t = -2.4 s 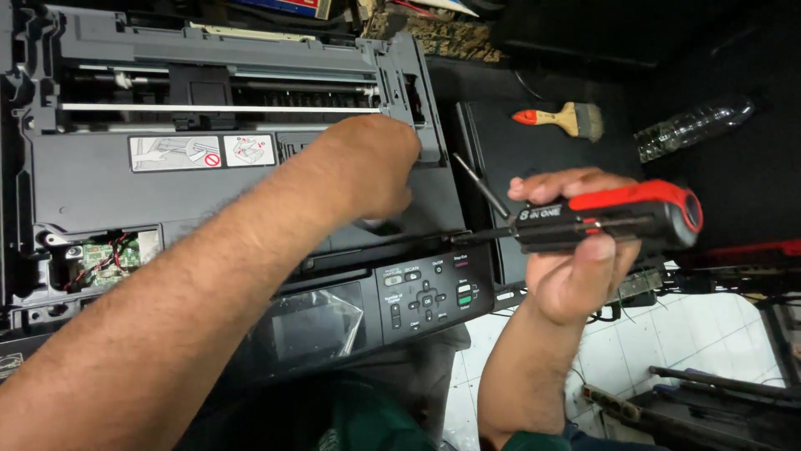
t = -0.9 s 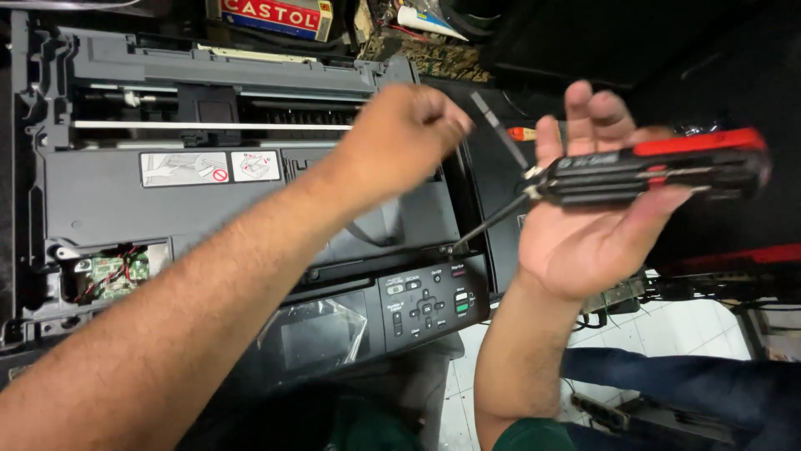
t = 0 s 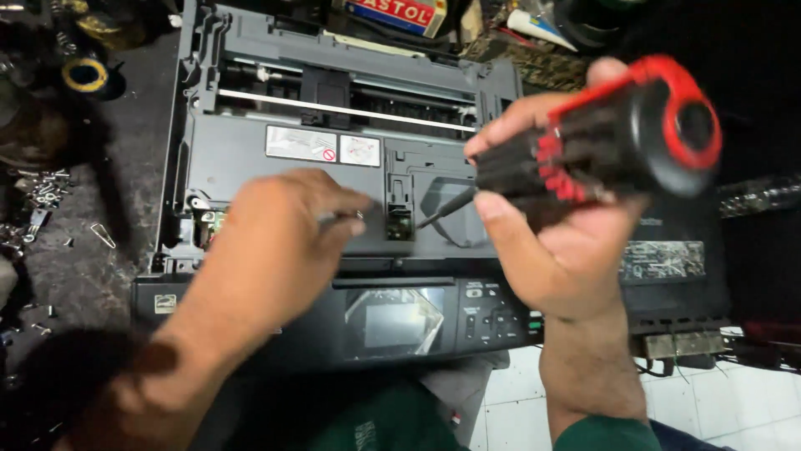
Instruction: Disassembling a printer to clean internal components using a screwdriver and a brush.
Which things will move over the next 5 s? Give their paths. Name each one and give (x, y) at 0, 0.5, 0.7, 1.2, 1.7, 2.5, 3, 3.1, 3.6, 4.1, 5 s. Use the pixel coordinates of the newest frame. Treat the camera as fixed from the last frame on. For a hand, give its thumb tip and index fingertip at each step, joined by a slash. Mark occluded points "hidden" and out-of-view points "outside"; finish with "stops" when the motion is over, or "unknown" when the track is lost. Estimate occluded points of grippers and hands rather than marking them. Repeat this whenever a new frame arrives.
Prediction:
black and red multi-bit screwdriver: (588, 150) (581, 193) (564, 200) (551, 213) (534, 243) (531, 221) (519, 218) (518, 221) (502, 219) (498, 228) (475, 207)
small silver screw: (359, 215) (390, 249) (391, 251) (389, 254) (392, 253) hidden hidden hidden hidden hidden hidden
left hand: (362, 226)/(378, 207) (385, 257)/(382, 253) (389, 256)/(387, 243) (369, 258)/(380, 265) (374, 253)/(394, 254) (395, 261)/(404, 240) (405, 256)/(416, 243) (404, 257)/(414, 244) (400, 256)/(407, 247) (392, 258)/(389, 260) (373, 229)/(388, 193)
right hand: (485, 183)/(597, 72) (482, 214)/(573, 127) (465, 221)/(565, 137) (453, 221)/(561, 153) (448, 267)/(517, 173) (440, 251)/(526, 154) (438, 243)/(503, 150) (435, 242)/(504, 155) (429, 238)/(482, 152) (421, 249)/(464, 156) (380, 280)/(487, 152)

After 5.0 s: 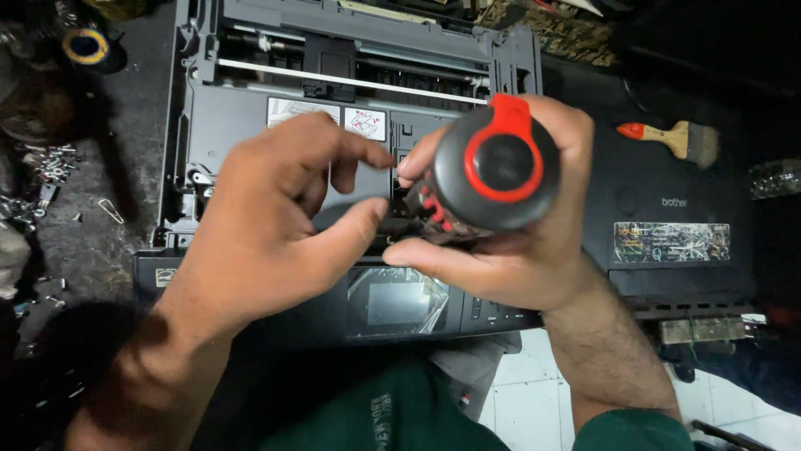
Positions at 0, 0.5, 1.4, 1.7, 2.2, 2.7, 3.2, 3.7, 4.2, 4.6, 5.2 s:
black and red multi-bit screwdriver: (482, 182) (470, 108) (502, 164) (489, 226) (498, 232) (495, 165) (499, 196) (496, 243) (478, 185) (484, 190) (480, 164)
left hand: (375, 206)/(391, 168) (489, 192)/(429, 177) (446, 244)/(431, 206) (451, 271)/(436, 229) (508, 285)/(439, 223) (468, 253)/(421, 189) (466, 257)/(417, 243) (447, 285)/(424, 260) (436, 245)/(406, 183) (416, 254)/(421, 209) (432, 248)/(433, 193)
right hand: (381, 259)/(496, 119) (397, 247)/(466, 112) (353, 211)/(503, 119) (462, 267)/(455, 150) (470, 257)/(472, 136) (517, 153)/(481, 143) (502, 208)/(478, 135) (464, 254)/(457, 230) (408, 249)/(468, 78) (426, 266)/(481, 106) (428, 238)/(467, 92)

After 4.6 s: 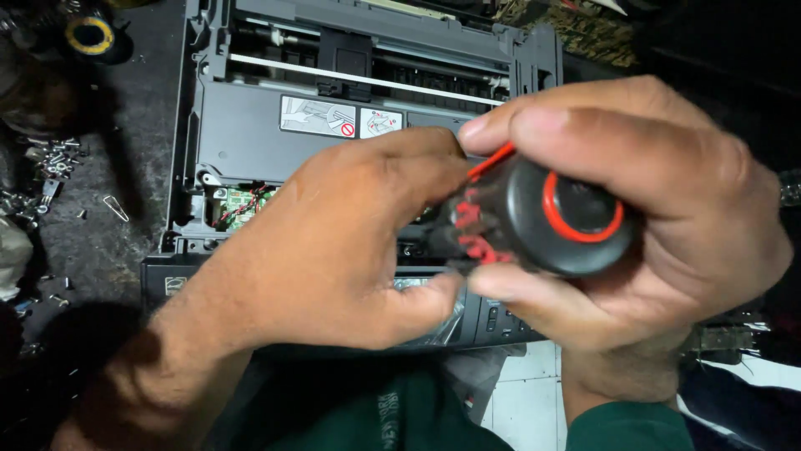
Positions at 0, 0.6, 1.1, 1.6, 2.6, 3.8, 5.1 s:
black and red multi-bit screwdriver: (526, 213) (525, 186) (543, 229) (544, 275) (531, 248) (526, 215) (530, 214)
left hand: (448, 277)/(453, 227) (465, 270)/(466, 211) (479, 289)/(514, 173) (489, 311)/(470, 249) (513, 294)/(465, 232) (522, 284)/(492, 200) (511, 266)/(493, 192)
right hand: (457, 289)/(532, 125) (470, 268)/(521, 111) (489, 268)/(548, 131) (474, 340)/(496, 167) (465, 320)/(500, 176) (541, 255)/(588, 111) (560, 244)/(613, 120)

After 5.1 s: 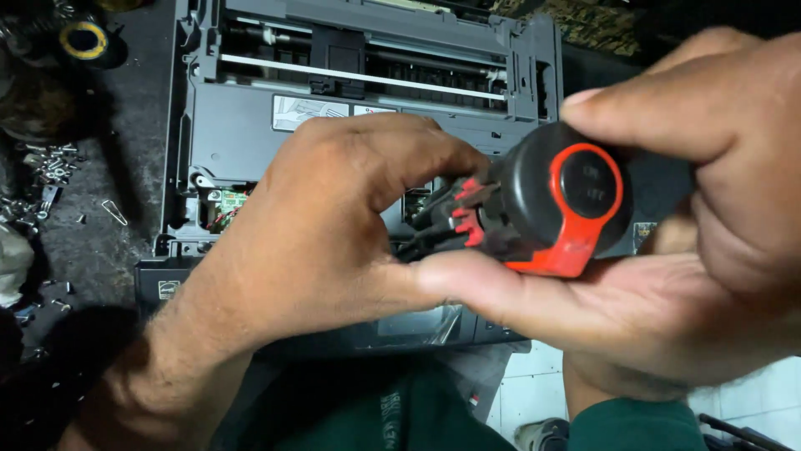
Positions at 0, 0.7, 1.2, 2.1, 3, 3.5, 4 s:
black and red multi-bit screwdriver: (526, 210) (510, 280) (511, 248) (540, 230) (526, 277) (517, 228) (536, 251)
left hand: (504, 265)/(485, 188) (454, 297)/(440, 269) (486, 282)/(450, 241) (494, 303)/(475, 204) (448, 290)/(443, 274) (464, 280)/(500, 188) (484, 300)/(479, 235)
right hand: (559, 240)/(612, 109) (480, 281)/(532, 161) (528, 242)/(588, 126) (505, 238)/(559, 138) (532, 218)/(595, 128) (557, 209)/(621, 124) (551, 197)/(616, 118)

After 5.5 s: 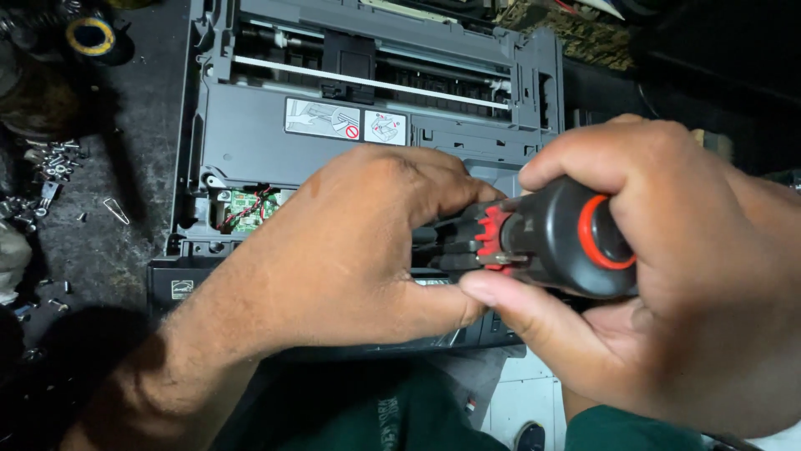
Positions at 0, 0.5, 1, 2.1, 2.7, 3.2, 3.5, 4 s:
black and red multi-bit screwdriver: (532, 238) (523, 214) (676, 142) (566, 61) (547, 85) (502, 167) (512, 160) (499, 184)
left hand: (472, 291)/(496, 247) (461, 279)/(442, 257) (439, 130)/(442, 107) (377, 170)/(367, 145) (134, 211)/(170, 197) (124, 207)/(128, 195) (171, 193)/(177, 187) (199, 230)/(188, 216)
right hand: (600, 219)/(662, 162) (591, 217)/(655, 160) (723, 180)/(714, 156) (448, 129)/(485, 57) (426, 151)/(461, 72) (403, 222)/(434, 111) (416, 213)/(447, 104) (415, 245)/(430, 146)

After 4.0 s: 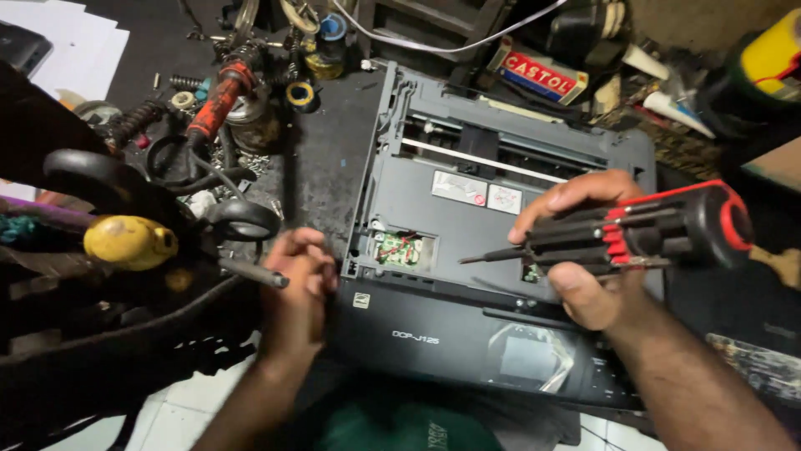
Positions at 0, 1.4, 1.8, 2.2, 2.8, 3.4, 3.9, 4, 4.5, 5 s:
black and red multi-bit screwdriver: (626, 236) (674, 242) (660, 240) (651, 243) (658, 206) (618, 249) (608, 245) (600, 238) (588, 236) (490, 197)
left hand: (323, 258)/(320, 245) (281, 212)/(298, 220) (302, 217)/(310, 212) (332, 228)/(335, 212) (366, 255)/(366, 229) (401, 265)/(404, 260) (409, 270)/(405, 267) (410, 269)/(405, 268) (413, 274)/(409, 257) (367, 249)/(395, 240)
right hand: (559, 271)/(563, 207) (586, 265)/(597, 197) (575, 262)/(588, 198) (568, 267)/(579, 201) (539, 260)/(550, 169) (519, 290)/(524, 208) (509, 286)/(512, 205) (501, 277)/(506, 203) (492, 274)/(497, 201) (408, 262)/(402, 179)

